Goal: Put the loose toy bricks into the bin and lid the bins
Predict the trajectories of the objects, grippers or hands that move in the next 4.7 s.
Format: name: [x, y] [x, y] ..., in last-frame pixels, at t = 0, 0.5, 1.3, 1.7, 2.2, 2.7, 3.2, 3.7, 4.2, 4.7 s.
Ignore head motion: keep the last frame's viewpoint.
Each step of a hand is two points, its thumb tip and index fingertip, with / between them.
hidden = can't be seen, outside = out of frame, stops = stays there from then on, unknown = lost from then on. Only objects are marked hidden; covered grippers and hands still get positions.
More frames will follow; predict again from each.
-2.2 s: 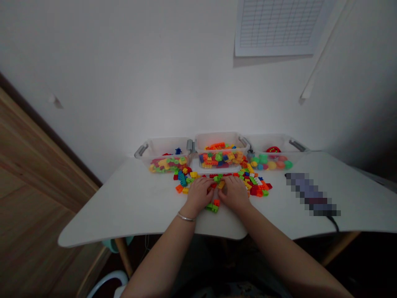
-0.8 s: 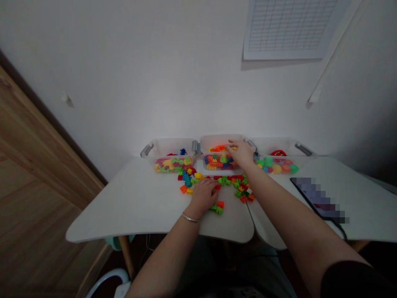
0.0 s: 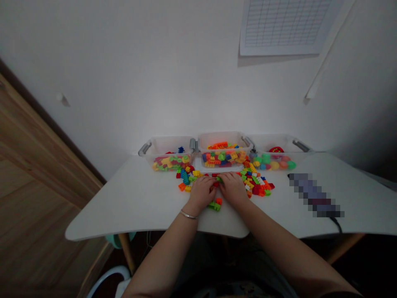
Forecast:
lime green toy brick: [218, 179] [223, 178] [236, 141] [234, 145] hidden hidden hidden hidden hidden hidden
lime green toy brick: hidden hidden [221, 180] [221, 180] [221, 180] [221, 180] [218, 181] [209, 172] [212, 142] hidden
left hand: [214, 188]/[219, 181] [214, 187]/[218, 182] [213, 188]/[217, 183] [213, 188]/[217, 183] [214, 188]/[218, 182] [215, 187]/[219, 182] [219, 186]/[220, 177] [210, 174]/[207, 168] [213, 145]/[211, 139] [213, 144]/[209, 135]
right hand: [221, 183]/[217, 177] [224, 181]/[222, 176] [237, 144]/[238, 141] [230, 142]/[230, 143] [230, 169]/[229, 160] [222, 184]/[221, 177] [220, 185]/[220, 181] [223, 185]/[218, 183] [223, 187]/[218, 186] [221, 188]/[218, 189]

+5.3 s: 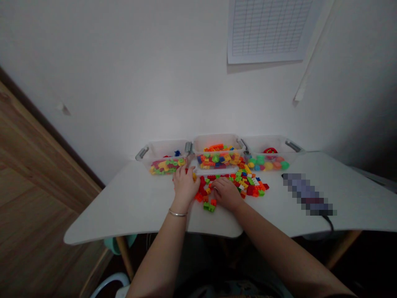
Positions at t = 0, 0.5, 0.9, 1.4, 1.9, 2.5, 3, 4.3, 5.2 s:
small yellow toy brick: hidden hidden hidden hidden hidden hidden [210, 183] [203, 143] hidden
left hand: [198, 176]/[195, 168] [193, 182]/[185, 172] [200, 178]/[191, 171] [189, 173]/[186, 169] [193, 175]/[189, 171] [188, 176]/[189, 172] [209, 186]/[214, 180] [203, 145]/[203, 144] [212, 175]/[212, 168]
right hand: [215, 189]/[212, 189] [207, 209]/[200, 191] [209, 205]/[201, 193] [208, 205]/[199, 196] [206, 208]/[199, 195] [207, 202]/[202, 189] [214, 186]/[213, 175] [214, 187]/[212, 182] [217, 184]/[214, 178]

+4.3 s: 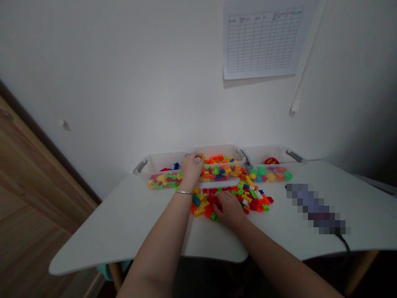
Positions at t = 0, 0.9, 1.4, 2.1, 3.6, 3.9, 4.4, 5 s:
small red toy brick: hidden hidden [210, 198] [198, 176] hidden hidden hidden hidden
left hand: [202, 159]/[202, 157] [212, 191]/[213, 183] [215, 201]/[216, 196] [199, 179]/[198, 173] [215, 204]/[216, 195] [214, 205]/[216, 195] [210, 203]/[215, 197] [208, 203]/[211, 200]
right hand: [216, 204]/[213, 198] [218, 200]/[215, 194] [220, 202]/[215, 196] [214, 207]/[212, 201] [226, 199]/[220, 196] [223, 200]/[219, 197] [221, 203]/[217, 199] [218, 203]/[217, 195]

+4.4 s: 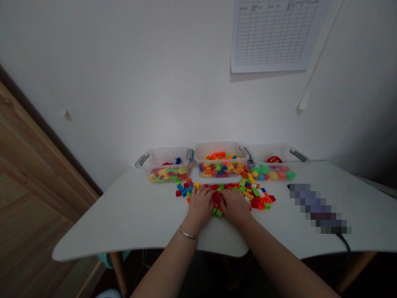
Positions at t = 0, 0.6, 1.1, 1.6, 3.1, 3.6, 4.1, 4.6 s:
long red toy brick: [216, 199] [216, 192] [212, 182] [208, 149] hidden hidden hidden hidden
orange toy brick: hidden hidden hidden hidden hidden [221, 194] [228, 172] [224, 157]
left hand: [212, 198]/[217, 192] [210, 198]/[213, 196] [206, 187]/[207, 186] [203, 153]/[203, 155] [210, 195]/[213, 191] [211, 198]/[216, 191] stops
right hand: [222, 199]/[219, 195] [219, 199]/[219, 191] [225, 197]/[222, 188] [222, 198]/[220, 191] [220, 197]/[219, 192] [219, 194]/[217, 189] [229, 173]/[226, 168] [222, 160]/[224, 150]

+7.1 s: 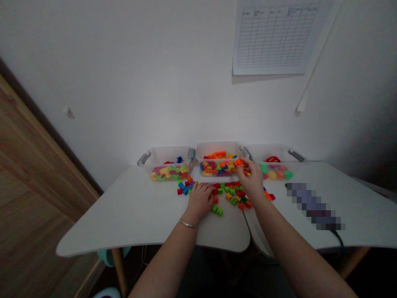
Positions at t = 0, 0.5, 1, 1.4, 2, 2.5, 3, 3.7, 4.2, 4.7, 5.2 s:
orange toy brick: [238, 163] [235, 155] hidden hidden hidden hidden hidden hidden hidden hidden hidden
small yellow toy brick: hidden hidden hidden hidden [229, 196] [228, 196] [243, 160] [234, 155] hidden hidden hidden
right hand: [240, 167]/[240, 160] [233, 157]/[234, 155] [233, 162]/[231, 155] [229, 190]/[228, 184] [230, 198]/[228, 194] [228, 197]/[227, 195] [241, 163]/[246, 160] [231, 154]/[231, 156] [228, 181]/[227, 172] [223, 196]/[221, 190] [221, 195]/[221, 192]

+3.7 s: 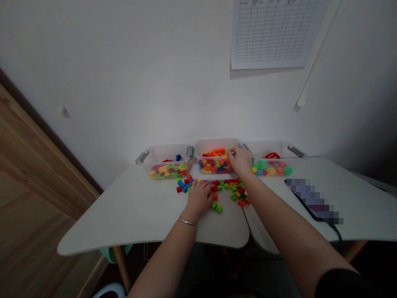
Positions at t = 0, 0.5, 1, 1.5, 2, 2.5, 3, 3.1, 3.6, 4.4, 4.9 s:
lime green toy brick: hidden hidden [221, 188] [221, 189] [228, 177] [233, 147] [232, 150] [227, 152] hidden hidden hidden
left hand: [211, 192]/[216, 187] [211, 192]/[216, 187] [211, 192]/[216, 187] [211, 193]/[216, 187] [211, 192]/[216, 187] [211, 193]/[215, 188] [211, 192]/[215, 187] [211, 192]/[215, 187] [208, 190]/[211, 176] [203, 188]/[201, 180] [210, 193]/[214, 186]
right hand: [230, 151]/[229, 153] [227, 178]/[226, 170] [222, 193]/[220, 187] [220, 192]/[220, 189] [229, 179]/[230, 175] [233, 148]/[235, 145] [232, 150]/[231, 150] [232, 150]/[230, 148] [215, 189]/[211, 186] [220, 190]/[217, 188] [223, 186]/[221, 180]

